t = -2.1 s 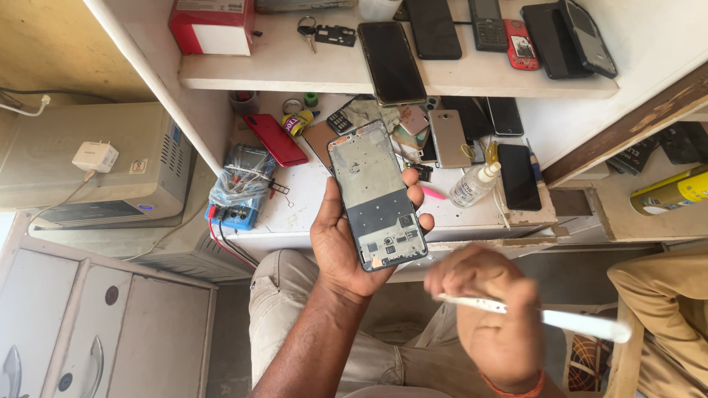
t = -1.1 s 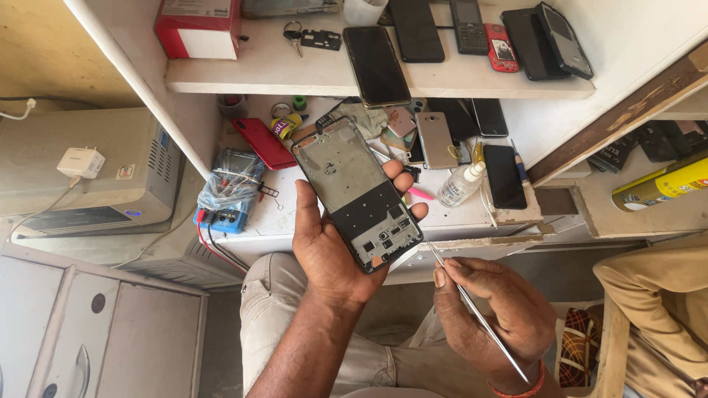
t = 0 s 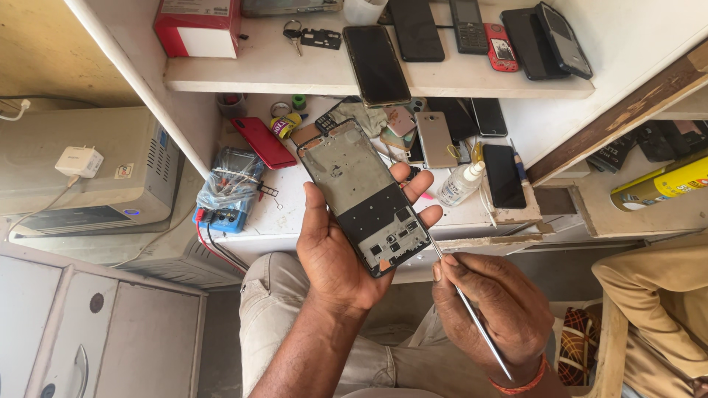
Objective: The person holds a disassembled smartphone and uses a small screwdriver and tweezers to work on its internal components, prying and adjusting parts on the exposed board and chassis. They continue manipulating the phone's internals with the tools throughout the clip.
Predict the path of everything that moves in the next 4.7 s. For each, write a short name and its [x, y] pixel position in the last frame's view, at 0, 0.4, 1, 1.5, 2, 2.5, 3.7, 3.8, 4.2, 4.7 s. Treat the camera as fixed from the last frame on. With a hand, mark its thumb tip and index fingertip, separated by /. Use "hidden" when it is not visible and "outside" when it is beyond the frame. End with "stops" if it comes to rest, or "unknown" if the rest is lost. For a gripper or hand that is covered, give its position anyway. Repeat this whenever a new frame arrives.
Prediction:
disassembled smartphone chassis: [364, 197] [365, 199] [376, 205] [370, 206] [369, 206] [360, 203] [355, 201] [358, 202] [377, 213] [381, 213]
metal tweezers: [468, 306] [464, 293] [465, 295] [464, 299] [475, 305] [499, 303] [470, 309] [467, 305] [462, 294] [465, 288]
left hand: [300, 186]/[382, 159] [302, 187]/[387, 163] [311, 190]/[406, 174] [305, 195]/[393, 170] [304, 194]/[402, 173] [294, 195]/[389, 169] [289, 194]/[376, 160] [293, 195]/[380, 163] [316, 200]/[416, 185] [320, 202]/[417, 183]
right hand: [436, 267]/[448, 259] [437, 266]/[451, 260] [437, 263]/[449, 255] [436, 271]/[443, 256] [439, 269]/[448, 256] [463, 278]/[471, 259] [443, 281]/[456, 270] [441, 280]/[455, 268] [440, 270]/[450, 255] [442, 262]/[451, 250]

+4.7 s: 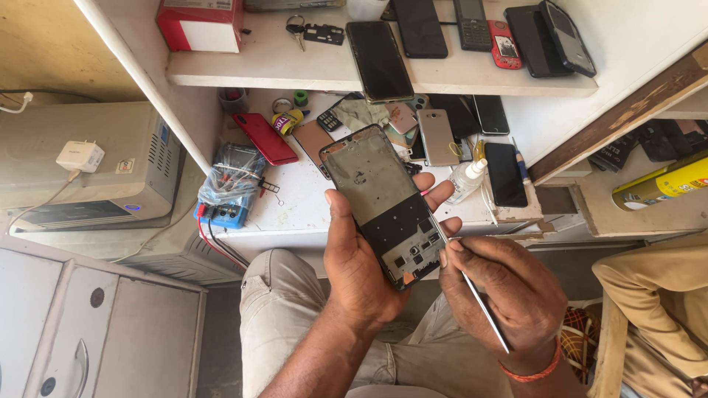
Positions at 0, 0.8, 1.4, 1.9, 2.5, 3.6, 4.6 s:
disassembled smartphone chassis: [383, 207] [383, 206] [386, 207] [390, 215] [395, 211] [380, 199] [371, 197]
metal tweezers: [468, 282] [467, 281] [469, 280] [465, 279] [505, 265] [508, 268] [457, 265]
left hand: [322, 195]/[420, 176] [319, 191]/[416, 169] [325, 194]/[416, 169] [334, 199]/[427, 188] [330, 198]/[435, 185] [317, 188]/[415, 168] [311, 189]/[410, 170]
right hand: [445, 256]/[454, 244] [443, 248]/[452, 239] [446, 249]/[455, 240] [445, 246]/[452, 238] [472, 231]/[474, 214] [482, 245]/[484, 226] [438, 240]/[443, 227]

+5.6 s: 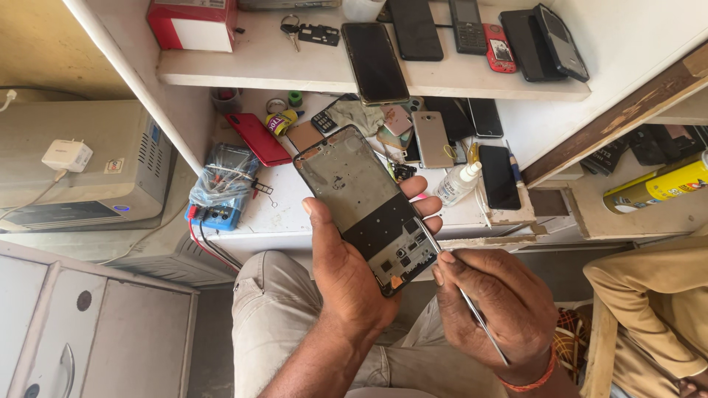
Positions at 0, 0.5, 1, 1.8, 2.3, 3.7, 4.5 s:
disassembled smartphone chassis: [366, 210] [374, 222] [396, 236] [420, 245] [427, 257] [424, 253] [428, 260]
metal tweezers: [461, 292] [452, 277] [455, 263] [516, 203] [516, 197] [504, 212] [500, 211]
left hand: [302, 201]/[398, 176] [314, 207]/[412, 196] [345, 221]/[428, 212] [368, 207]/[459, 227] [377, 210]/[465, 240] [375, 207]/[460, 240] [389, 214]/[463, 270]
right hand: [439, 266]/[447, 255] [431, 251]/[436, 241] [431, 236]/[438, 223] [482, 196]/[484, 178] [481, 195]/[481, 180] [454, 204]/[461, 183] [447, 203]/[456, 181]

